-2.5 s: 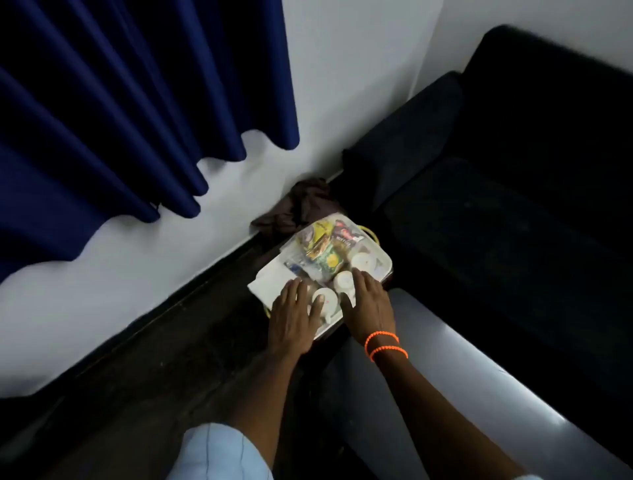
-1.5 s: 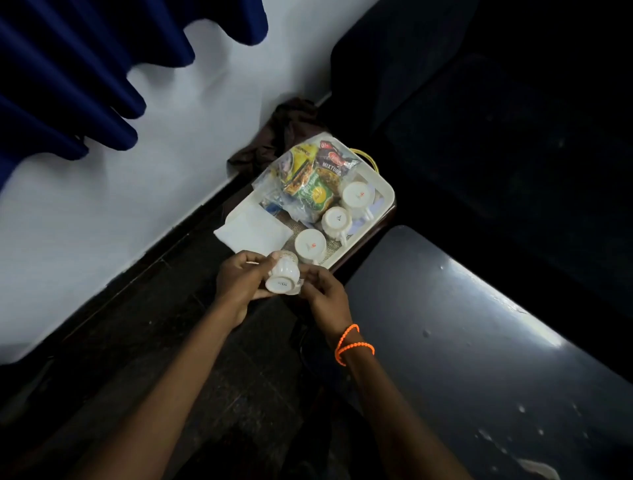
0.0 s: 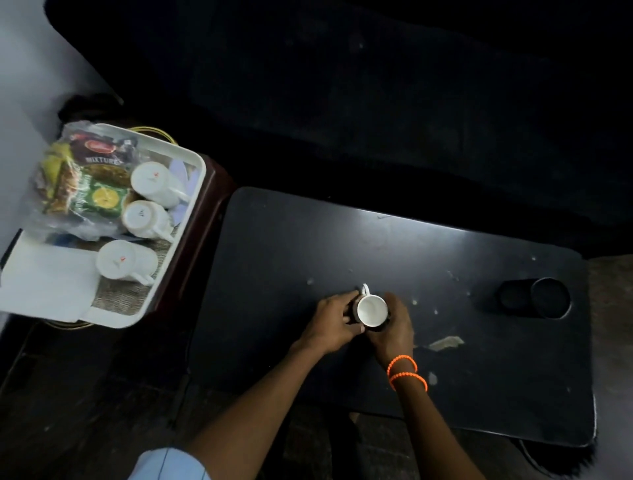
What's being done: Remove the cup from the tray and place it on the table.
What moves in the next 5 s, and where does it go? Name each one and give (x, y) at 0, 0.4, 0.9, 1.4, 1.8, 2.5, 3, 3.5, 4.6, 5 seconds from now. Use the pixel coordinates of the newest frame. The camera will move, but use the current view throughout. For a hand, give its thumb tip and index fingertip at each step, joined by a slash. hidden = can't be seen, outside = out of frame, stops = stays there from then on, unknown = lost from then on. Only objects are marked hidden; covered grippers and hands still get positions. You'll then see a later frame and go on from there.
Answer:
plain white mug: (126, 261) (126, 261) (123, 260) (134, 269) (248, 297) (344, 319) stops
small patterned white cup: (146, 219) (146, 219) (146, 219) (146, 219) (146, 219) (146, 219) (146, 219) (145, 219) (307, 265) (332, 278)
left hand: (361, 331)/(362, 295) (228, 296)/(226, 284) (82, 246)/(117, 259) (119, 264)/(117, 261) (250, 319)/(240, 269) (350, 334)/(340, 302) (333, 324)/(310, 278) (117, 222)/(124, 232) (311, 289)/(298, 254) (327, 296)/(324, 264)
right hand: (364, 330)/(379, 299) (285, 359)/(313, 344) (112, 286)/(132, 248) (148, 256)/(143, 258) (241, 325)/(259, 291) (343, 341)/(347, 323) (297, 359)/(295, 353) (156, 241)/(171, 226) (319, 267)/(312, 263) (341, 261)/(336, 273)

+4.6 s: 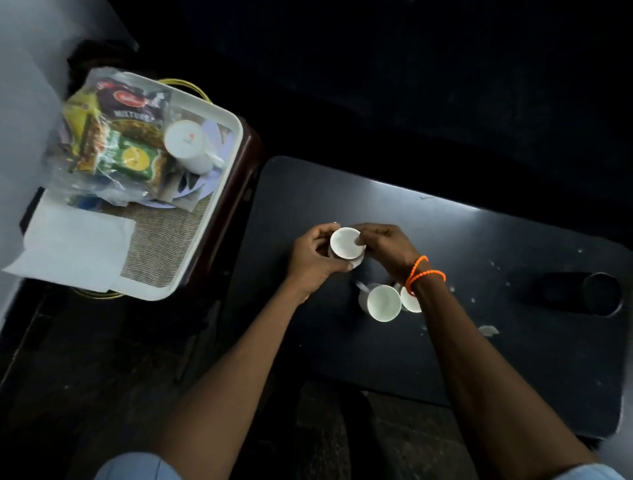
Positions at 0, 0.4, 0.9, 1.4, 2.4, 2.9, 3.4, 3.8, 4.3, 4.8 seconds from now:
small patterned white cup: (410, 299) (410, 299) (410, 299) (410, 299) (410, 299) (410, 299) (410, 299) (410, 299) (419, 304) (436, 316)
small patterned white cup: (347, 244) (371, 259) (374, 270) stops
plain white mug: (191, 145) (191, 145) (191, 145) (191, 145) (321, 195) (401, 237) (396, 245) stops
left hand: (352, 271)/(339, 232) (365, 278)/(363, 244) (340, 267)/(354, 250) (203, 182)/(192, 168) (316, 210)/(304, 175) (380, 254)/(395, 219) (369, 247)/(376, 225) (423, 342)/(419, 325) (431, 333)/(424, 336) (429, 342)/(430, 302)
right hand: (359, 247)/(350, 242) (383, 242)/(375, 254) (387, 216)/(373, 243) (242, 164)/(243, 179) (334, 213)/(333, 180) (397, 261)/(411, 229) (415, 274)/(415, 248) (428, 283)/(423, 278) (442, 291)/(429, 289) (457, 336)/(451, 311)

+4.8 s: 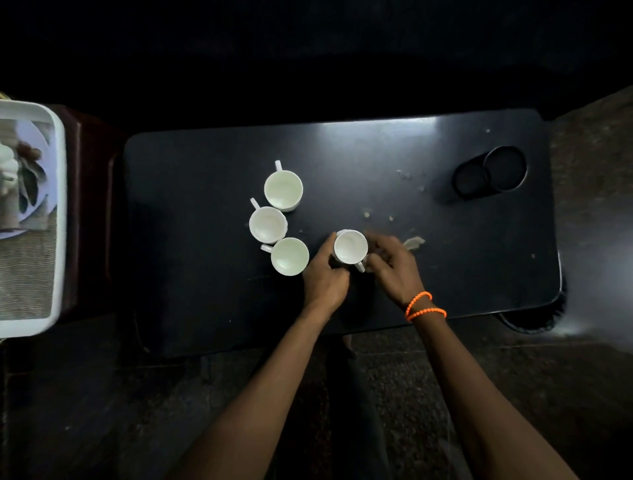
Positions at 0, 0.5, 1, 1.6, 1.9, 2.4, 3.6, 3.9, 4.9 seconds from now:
small patterned white cup: (350, 247) (374, 264) (379, 270) (381, 276) (377, 273) (376, 276) (376, 276) (374, 275) (373, 285)
plain white mug: (290, 256) (290, 256) (290, 256) (290, 256) (290, 256) (291, 265) (279, 292) (284, 295) (284, 295)
left hand: (346, 275)/(340, 235) (379, 291)/(371, 248) (371, 291)/(376, 250) (369, 294)/(381, 260) (330, 255)/(345, 228) (279, 273)/(283, 234) (273, 306)/(276, 281) (281, 295)/(284, 263) (374, 300)/(366, 274)
right hand: (369, 260)/(362, 237) (389, 282)/(385, 255) (393, 289)/(392, 260) (397, 291)/(392, 266) (387, 278)/(395, 252) (295, 287)/(297, 271) (297, 303)/(297, 274) (361, 286)/(365, 265) (387, 282)/(381, 269)

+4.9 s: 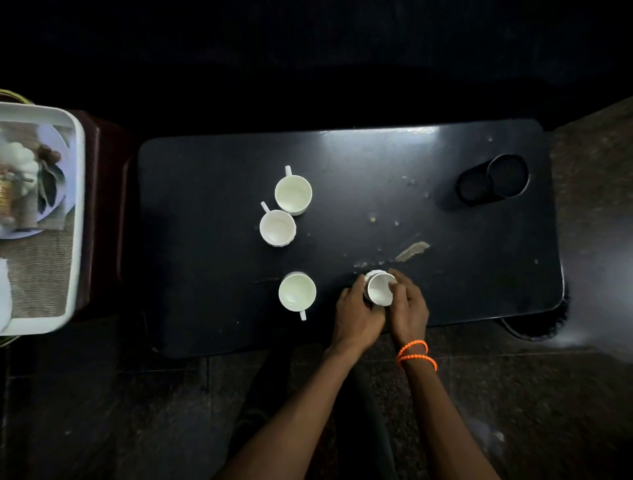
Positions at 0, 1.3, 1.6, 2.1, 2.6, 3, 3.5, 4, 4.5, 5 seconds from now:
plain white mug: (293, 194) (293, 194) (297, 192) (356, 201) (378, 212) (376, 217) stops
left hand: (382, 303)/(373, 277) (294, 224)/(291, 225) (311, 207)/(285, 172) (366, 209)/(340, 183) (386, 225)/(363, 190) (381, 229)/(365, 199) (253, 211)/(271, 223) (252, 203)/(271, 218) (310, 274)/(280, 261) (317, 312)/(290, 278)
right hand: (394, 285)/(388, 273) (325, 267)/(328, 248) (316, 197)/(301, 198) (383, 193)/(361, 195) (407, 204)/(382, 206) (411, 203)/(395, 197) (294, 210)/(280, 223) (295, 210)/(285, 226) (356, 250)/(372, 241) (361, 290)/(380, 274)

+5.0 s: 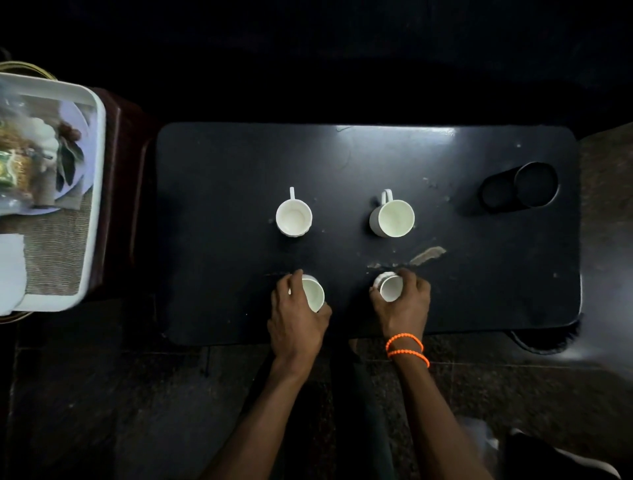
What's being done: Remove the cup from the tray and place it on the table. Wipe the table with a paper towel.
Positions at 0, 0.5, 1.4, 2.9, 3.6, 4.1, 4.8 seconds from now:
white paper towel: (12, 273) (12, 273) (12, 273) (220, 157) (451, 172) (533, 194) (521, 182)
left hand: (327, 311)/(301, 274) (313, 269)/(270, 253) outside (194, 163)/(177, 154) (462, 162)/(460, 173) (552, 184)/(553, 187) (506, 158)/(507, 173)
right hand: (373, 292)/(393, 276) (356, 271)/(381, 261) (12, 268)/(19, 245) (203, 167)/(219, 154) (481, 184)/(488, 170) (568, 187)/(558, 188) (579, 168)/(576, 169)

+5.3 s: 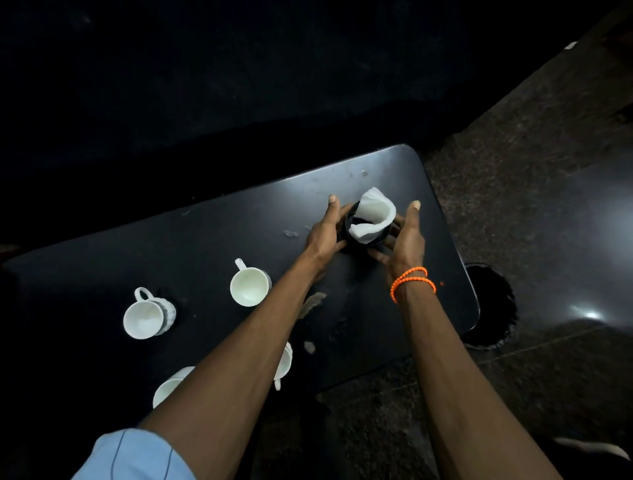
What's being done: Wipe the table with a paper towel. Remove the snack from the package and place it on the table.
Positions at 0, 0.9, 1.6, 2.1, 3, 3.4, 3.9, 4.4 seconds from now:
white paper towel: (371, 216) (348, 299) (375, 283) stops
black cylindrical holder: (364, 227) (337, 303) (331, 300) stops
left hand: (333, 196)/(359, 206) (317, 276)/(335, 285) (241, 264)/(257, 263) outside outside outside outside outside
right hand: (417, 201)/(380, 212) (395, 286)/(352, 291) (292, 224)/(295, 238) outside outside outside outside outside

